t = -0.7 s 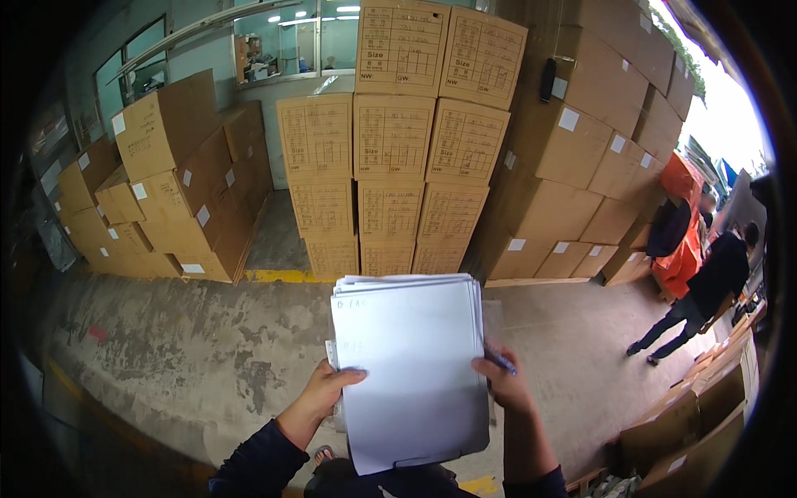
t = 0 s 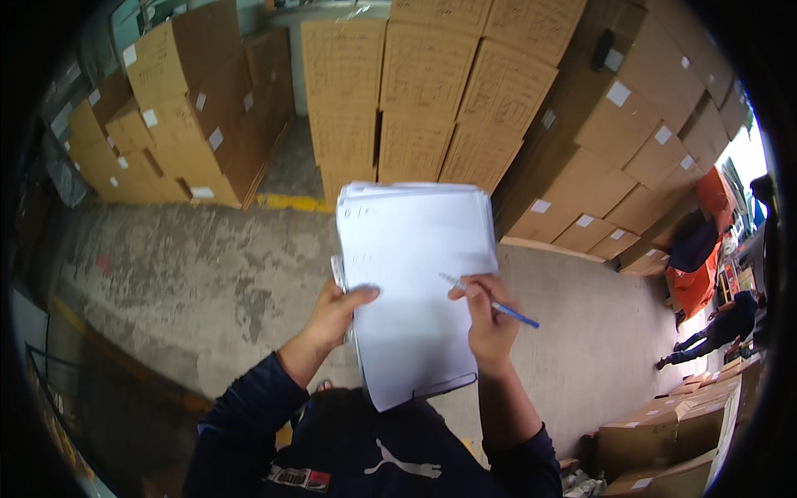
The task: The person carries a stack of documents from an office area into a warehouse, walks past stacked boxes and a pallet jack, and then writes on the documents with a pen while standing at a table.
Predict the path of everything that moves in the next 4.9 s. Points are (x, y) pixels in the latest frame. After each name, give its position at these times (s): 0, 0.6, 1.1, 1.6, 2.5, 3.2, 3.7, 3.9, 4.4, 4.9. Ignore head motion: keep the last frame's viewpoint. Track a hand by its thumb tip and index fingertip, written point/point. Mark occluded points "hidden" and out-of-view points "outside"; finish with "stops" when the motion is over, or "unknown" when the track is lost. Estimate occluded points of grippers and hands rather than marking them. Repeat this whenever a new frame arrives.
stack of white documents: (416, 293) (385, 289) (381, 288) (383, 287) (387, 283) (382, 284) (383, 292) stops
blue pen: (491, 301) (410, 305) (396, 304) (402, 303) (380, 317) (372, 313) (411, 304) (411, 308) (411, 316) (416, 316)
left hand: (374, 294)/(380, 282) (344, 299)/(351, 281) (339, 303)/(345, 282) (341, 301)/(347, 283) (348, 314)/(354, 282) stops
right hand: (473, 288)/(468, 276) (384, 297)/(381, 287) (372, 295)/(370, 286) (381, 296)/(376, 287) (354, 309)/(352, 299) (346, 305)/(343, 301) (389, 296)/(383, 290) (391, 299)/(386, 291) (391, 303)/(388, 297) (393, 304)/(389, 299)

